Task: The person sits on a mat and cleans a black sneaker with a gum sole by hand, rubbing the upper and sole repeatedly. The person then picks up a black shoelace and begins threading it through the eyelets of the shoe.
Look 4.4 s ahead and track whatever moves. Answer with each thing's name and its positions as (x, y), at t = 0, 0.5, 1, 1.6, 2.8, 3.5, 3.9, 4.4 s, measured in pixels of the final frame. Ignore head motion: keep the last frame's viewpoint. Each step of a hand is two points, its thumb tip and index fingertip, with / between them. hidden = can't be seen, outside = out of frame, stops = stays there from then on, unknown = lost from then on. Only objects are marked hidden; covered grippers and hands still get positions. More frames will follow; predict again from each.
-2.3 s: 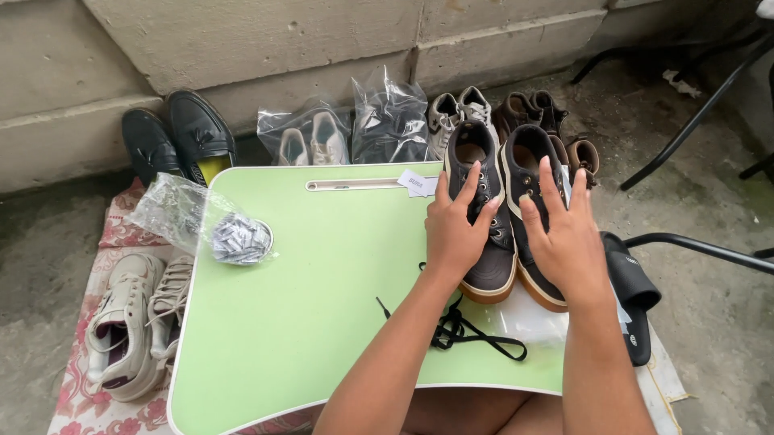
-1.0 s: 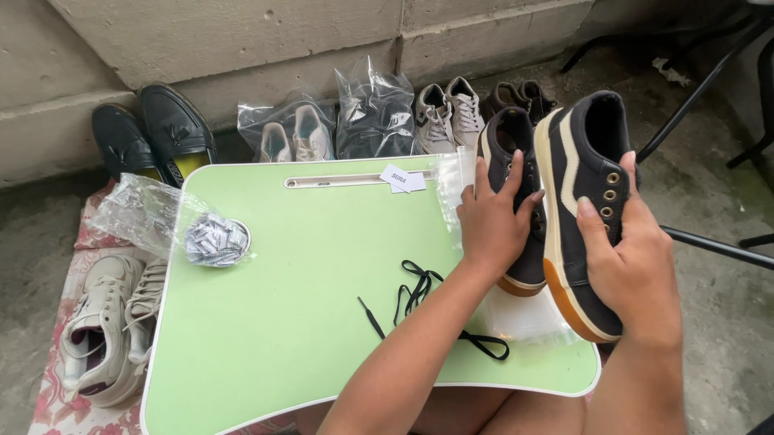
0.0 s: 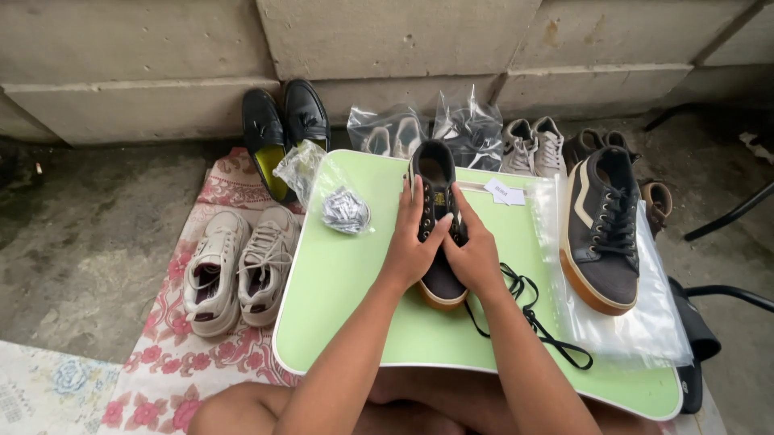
unlaced black sneaker with gum sole: (438, 225) (439, 223) (440, 225) (441, 225) (443, 222) (445, 187) (457, 163) (460, 166)
left hand: (448, 218)/(417, 175) (443, 215)/(415, 177) (438, 213)/(413, 178) (447, 218)/(426, 179) (445, 210)/(417, 176) (432, 164)/(416, 153) (458, 156)/(422, 134) (460, 157)/(426, 138)
right hand: (441, 219)/(453, 180) (456, 215)/(458, 191) (461, 213)/(460, 191) (445, 223)/(458, 183) (454, 210)/(463, 189) (480, 207)/(469, 165) (507, 173)/(474, 145) (511, 168)/(477, 151)

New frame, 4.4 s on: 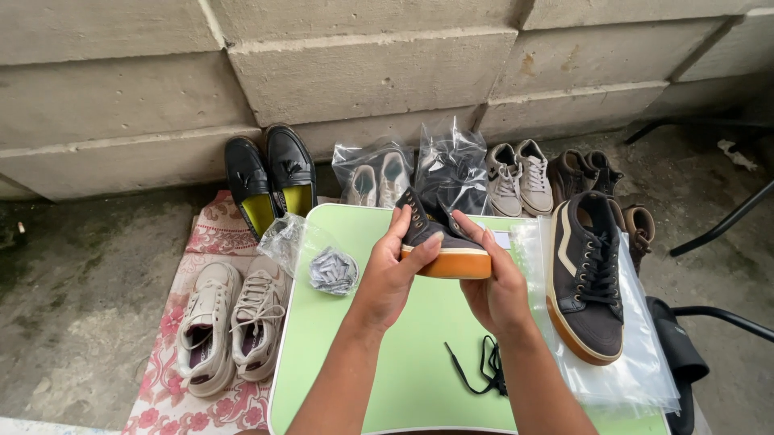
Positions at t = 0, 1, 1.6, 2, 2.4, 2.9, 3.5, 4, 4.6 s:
unlaced black sneaker with gum sole: (441, 237) (439, 247) (436, 247) (446, 219) (442, 164) (410, 162) (433, 168) (437, 163) (439, 162)
left hand: (439, 242)/(406, 207) (445, 252)/(415, 207) (418, 209)/(402, 205) (435, 202)/(409, 184) (412, 155)/(375, 118) (442, 177)/(377, 146) (352, 160)/(344, 123) (457, 178)/(367, 124) (446, 162)/(371, 124)
right hand: (491, 237)/(458, 215) (473, 260)/(452, 217) (472, 232)/(454, 209) (510, 206)/(465, 193) (496, 172)/(485, 129) (478, 192)/(454, 149) (478, 202)/(495, 150) (489, 189)/(500, 153) (507, 175)/(512, 146)

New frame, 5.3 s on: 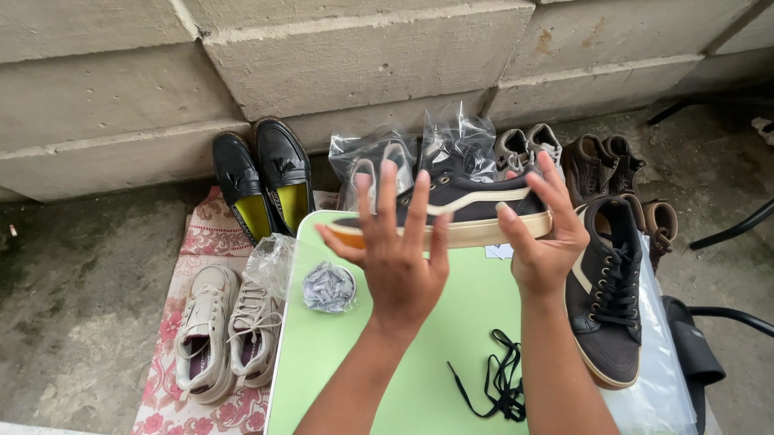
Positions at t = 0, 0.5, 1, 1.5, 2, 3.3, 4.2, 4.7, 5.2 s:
unlaced black sneaker with gum sole: (450, 211) (472, 185) (460, 162) (440, 130) (427, 84) (418, 189) (444, 299) (441, 309) (440, 313)
left hand: (448, 211)/(428, 175) (474, 221)/(457, 165) (464, 159)/(423, 109) (435, 96)/(456, 64) (414, 32)/(404, 5) (437, 166)/(373, 102) (446, 303)/(422, 256) (446, 318)/(418, 268) (448, 319)/(415, 268)
right hand: (503, 208)/(531, 178) (530, 194)/(532, 159) (476, 171)/(467, 170) (493, 92)/(491, 51) (454, 59)/(422, 57) (428, 216)/(451, 150) (446, 308)/(471, 256) (451, 311)/(468, 269) (445, 313)/(464, 272)

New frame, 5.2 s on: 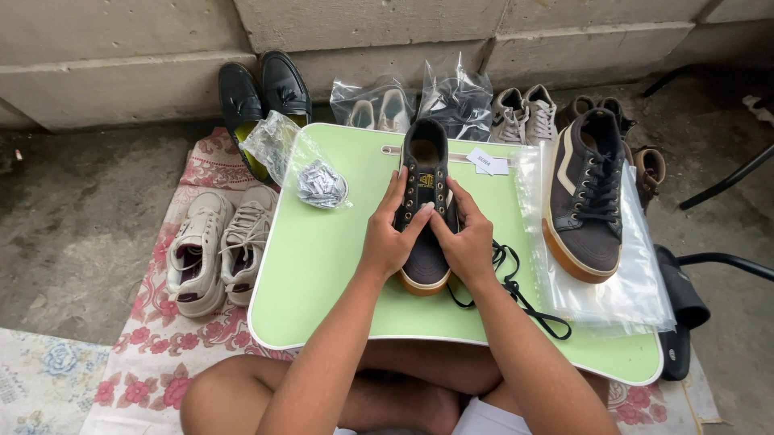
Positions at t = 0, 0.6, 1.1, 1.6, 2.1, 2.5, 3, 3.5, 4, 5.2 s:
left hand: (431, 207)/(404, 167) (430, 203)/(403, 164) (422, 204)/(410, 167) (401, 201)/(402, 169) (414, 207)/(409, 169) (412, 204)/(404, 166) (423, 208)/(408, 171) (456, 184)/(451, 140) (445, 158)/(436, 173) (437, 188)/(451, 179)
right hand: (429, 210)/(448, 174) (429, 209)/(445, 190) (427, 211)/(447, 195) (465, 208)/(459, 170) (424, 188)/(426, 161) (428, 178)/(429, 165) (435, 175)/(442, 164) (426, 220)/(449, 156) (443, 210)/(479, 153) (440, 192)/(448, 175)

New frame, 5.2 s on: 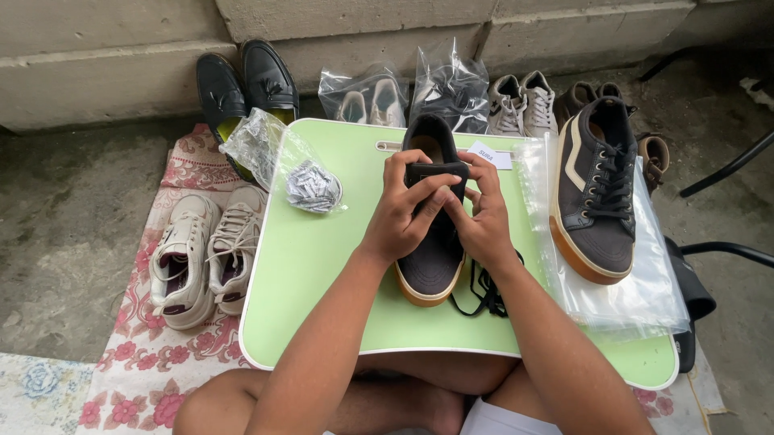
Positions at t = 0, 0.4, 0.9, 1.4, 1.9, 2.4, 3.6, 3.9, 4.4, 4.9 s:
left hand: (442, 190)/(457, 180) (448, 193)/(442, 192) (436, 190)/(438, 191) (443, 196)/(441, 186) (452, 195)/(438, 187) (447, 188)/(440, 181) (438, 173)/(423, 174) (438, 167)/(427, 173) (436, 170)/(430, 164) (437, 168)/(429, 166)
right hand: (443, 192)/(451, 174) (458, 180)/(464, 174) (468, 177)/(466, 158) (460, 173)/(461, 155) (457, 189)/(460, 154) (456, 189)/(464, 150) (468, 183)/(464, 154) (449, 191)/(480, 147) (417, 234)/(436, 173) (439, 224)/(459, 187)

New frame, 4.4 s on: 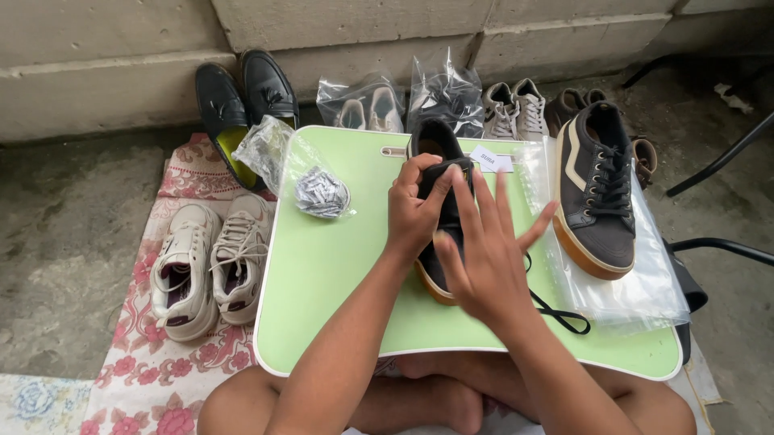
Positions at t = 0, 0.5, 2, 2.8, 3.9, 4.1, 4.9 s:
unlaced black sneaker with gum sole: (440, 213) (449, 212) (457, 203) (458, 204) (449, 201) (452, 205) (454, 205)
left hand: (451, 173)/(443, 167) (451, 171)/(442, 170) (553, 272)/(484, 210) (484, 162)/(482, 129) (449, 154)/(442, 128) (454, 160)/(455, 137) (471, 185)/(437, 144)
right hand: (439, 235)/(454, 175) (455, 226)/(474, 189) (492, 175)/(496, 172) (491, 170)/(486, 152) (442, 268)/(459, 217) (513, 201)/(510, 159) (455, 231)/(456, 179)

